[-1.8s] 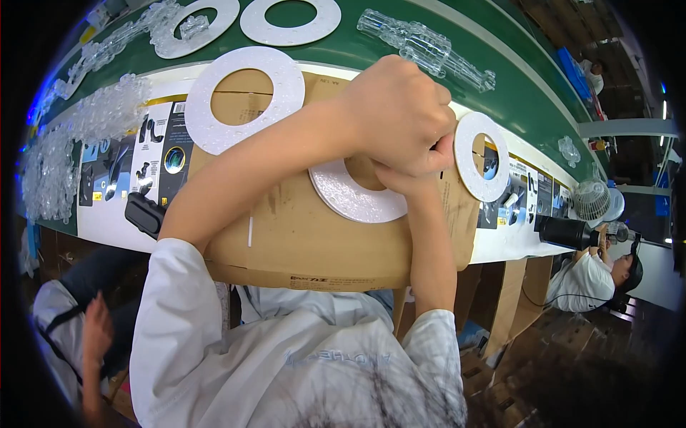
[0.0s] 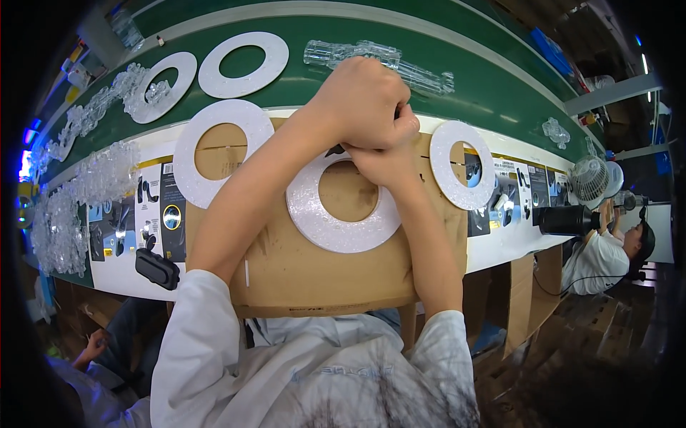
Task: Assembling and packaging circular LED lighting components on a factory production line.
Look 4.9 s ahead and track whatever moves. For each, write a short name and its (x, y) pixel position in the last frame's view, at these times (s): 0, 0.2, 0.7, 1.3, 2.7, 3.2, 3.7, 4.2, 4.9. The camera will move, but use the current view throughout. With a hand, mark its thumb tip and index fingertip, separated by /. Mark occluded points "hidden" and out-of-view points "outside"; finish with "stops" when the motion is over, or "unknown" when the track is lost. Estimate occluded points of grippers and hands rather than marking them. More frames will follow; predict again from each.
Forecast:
black glue bottle: (367, 131) (367, 130) (406, 128) (406, 124) (406, 119) (393, 110) (391, 110) (400, 107) (345, 91)
left hand: (396, 111)/(384, 106) (398, 113)/(383, 108) (415, 118)/(403, 113) (413, 114)/(402, 113) (411, 111)/(399, 106) (395, 104)/(382, 100) (392, 105)/(381, 99) (403, 103)/(389, 96) (377, 31)/(358, 42)
right hand: (337, 139)/(363, 101) (341, 136)/(360, 102) (363, 139)/(379, 121) (372, 141)/(382, 128) (367, 130)/(381, 121) (335, 130)/(354, 103) (335, 129)/(353, 102) (340, 125)/(357, 99) (356, 253)/(362, 221)

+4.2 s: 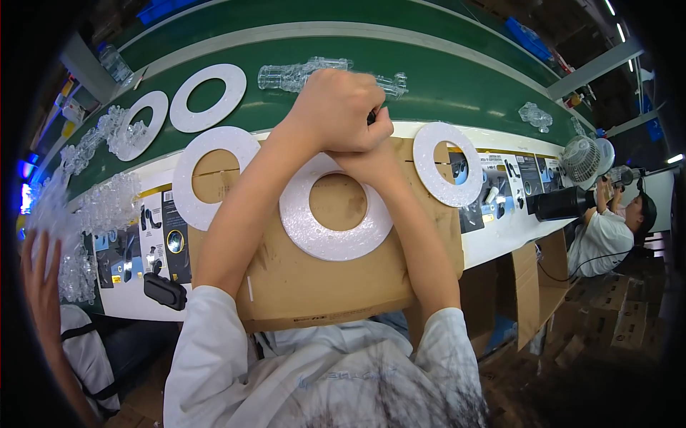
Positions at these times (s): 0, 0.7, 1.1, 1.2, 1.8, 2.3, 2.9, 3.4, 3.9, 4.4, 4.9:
black glue bottle: (371, 117) (316, 110) (307, 95) (297, 91) (309, 108) (312, 109) (328, 117) (336, 123) (340, 131) (358, 128) (355, 145)
flat white ring: (338, 201) (338, 201) (358, 196) (373, 189) (452, 76) (428, 85) (416, 81) stops
flat white ring: (448, 164) (448, 164) (448, 164) (448, 164) (448, 164) (448, 164) (449, 162) (462, 157) (486, 102) (475, 92) (475, 92)
left hand: (373, 113)/(358, 108) (338, 49)/(323, 61) (317, 27)/(310, 40) (300, 21)/(294, 38) (317, 42)/(304, 60) (316, 54)/(305, 70) (341, 56)/(328, 74) (354, 67)/(337, 80) (350, 79)/(338, 89) (380, 88)/(366, 92) (378, 119)/(363, 118)
right hand: (317, 141)/(331, 115) (347, 261)/(349, 229) (370, 257)/(366, 227) (390, 252)/(385, 221) (490, 111)/(473, 96) (458, 91)/(449, 86) (452, 195)/(455, 172) (450, 190)/(462, 179) (462, 96)/(476, 99) (367, 154)/(356, 124) (326, 161)/(345, 119)

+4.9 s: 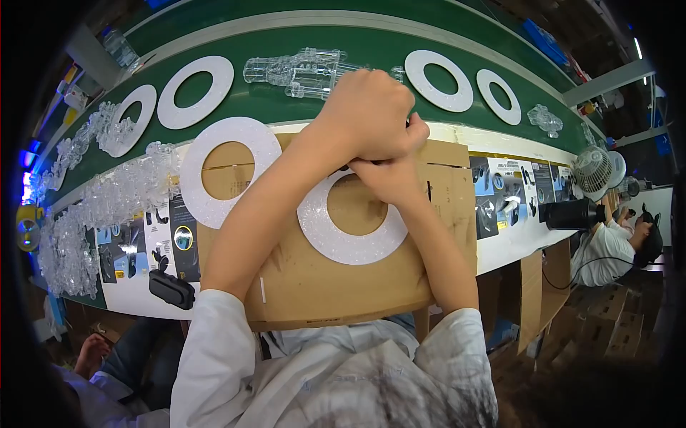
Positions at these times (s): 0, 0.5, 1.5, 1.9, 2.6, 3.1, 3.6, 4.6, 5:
black glue bottle: (375, 144) (371, 144) (360, 154) (356, 155) (347, 165) (341, 166) (342, 166) (348, 176) (349, 174)
left hand: (401, 119)/(385, 116) (395, 122)/(384, 116) (391, 133)/(372, 128) (381, 132)/(369, 127) (376, 141)/(357, 138) (371, 143)/(353, 139) (372, 141)/(355, 137) (386, 143)/(365, 144) (382, 143)/(365, 139)
right hand: (344, 159)/(366, 115) (344, 155)/(359, 116) (328, 164)/(338, 132) (329, 161)/(339, 129) (321, 179)/(324, 148) (319, 181)/(319, 157) (321, 177)/(320, 153) (334, 182)/(335, 156) (333, 180)/(335, 153)

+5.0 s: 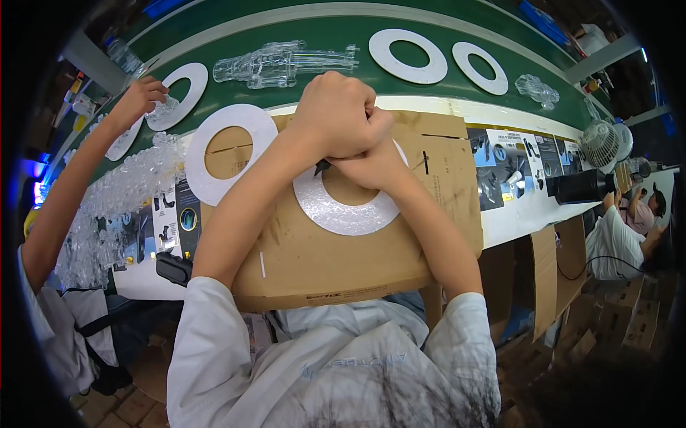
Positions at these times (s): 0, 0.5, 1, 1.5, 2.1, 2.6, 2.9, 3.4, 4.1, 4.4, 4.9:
black glue bottle: (341, 148) (337, 168) (337, 173) (340, 174) (344, 183) (343, 184) (329, 193) (326, 198) (324, 197) (332, 200) (332, 201)
left hand: (370, 115)/(354, 113) (374, 128)/(354, 123) (375, 131)/(351, 125) (381, 130)/(353, 124) (384, 131)/(360, 130) (382, 131)/(362, 130) (372, 143)/(355, 140) (366, 150)/(348, 146) (367, 145)/(344, 143) (370, 142)/(346, 142) (368, 145)/(343, 147)
right hand: (325, 153)/(326, 128) (325, 172)/(325, 152) (327, 172)/(327, 158) (333, 175)/(333, 159) (342, 184)/(340, 166) (341, 183)/(341, 165) (333, 197)/(328, 168) (330, 198)/(324, 176) (330, 201)/(323, 170) (332, 200)/(326, 171) (333, 208)/(323, 164)

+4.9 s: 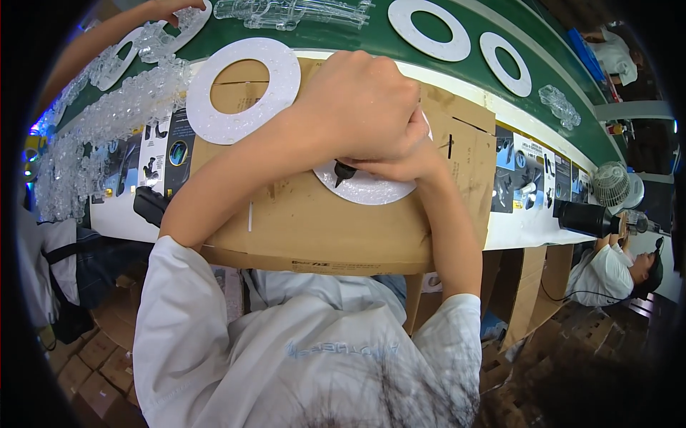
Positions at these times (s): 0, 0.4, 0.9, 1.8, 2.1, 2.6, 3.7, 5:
black glue bottle: (349, 163) (347, 161) (390, 154) (392, 140) (405, 141) (403, 139) (387, 159) (399, 156)
left hand: (405, 111)/(377, 106) (402, 111)/(375, 105) (430, 106)/(409, 95) (425, 98)/(406, 91) (437, 95)/(414, 92) (433, 94)/(412, 92) (416, 105)/(393, 109) (424, 103)/(407, 106)
right hand: (348, 171)/(348, 119) (345, 168)/(343, 128) (379, 155)/(382, 107) (373, 150)/(372, 104) (384, 147)/(387, 111) (383, 146)/(384, 121) (369, 169)/(367, 158) (381, 162)/(387, 155)

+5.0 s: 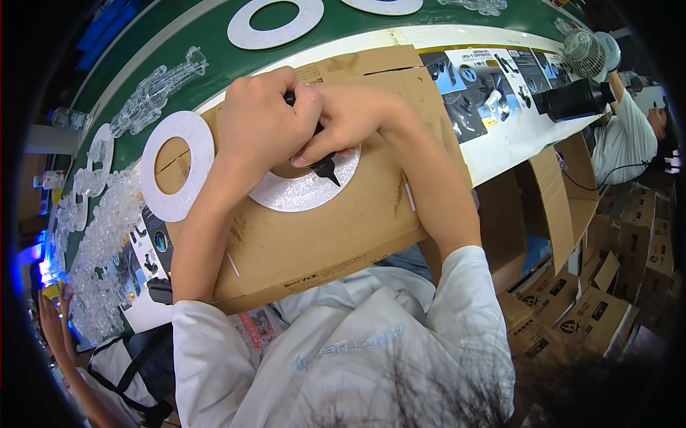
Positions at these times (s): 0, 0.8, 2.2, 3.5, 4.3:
black glue bottle: (314, 148) (315, 139) (332, 45) (322, 47) (314, 51)
flat white ring: (301, 152) (301, 152) (293, 143) (278, 143) (278, 142)
left hand: (303, 87)/(295, 98) (305, 84)/(295, 93) (260, 134)/(252, 89) (279, 156)/(272, 127) (271, 166)/(272, 134)
right hand: (300, 164)/(306, 152) (304, 159)/(306, 145) (307, 56)/(312, 35) (298, 65)/(314, 41) (293, 71)/(309, 46)

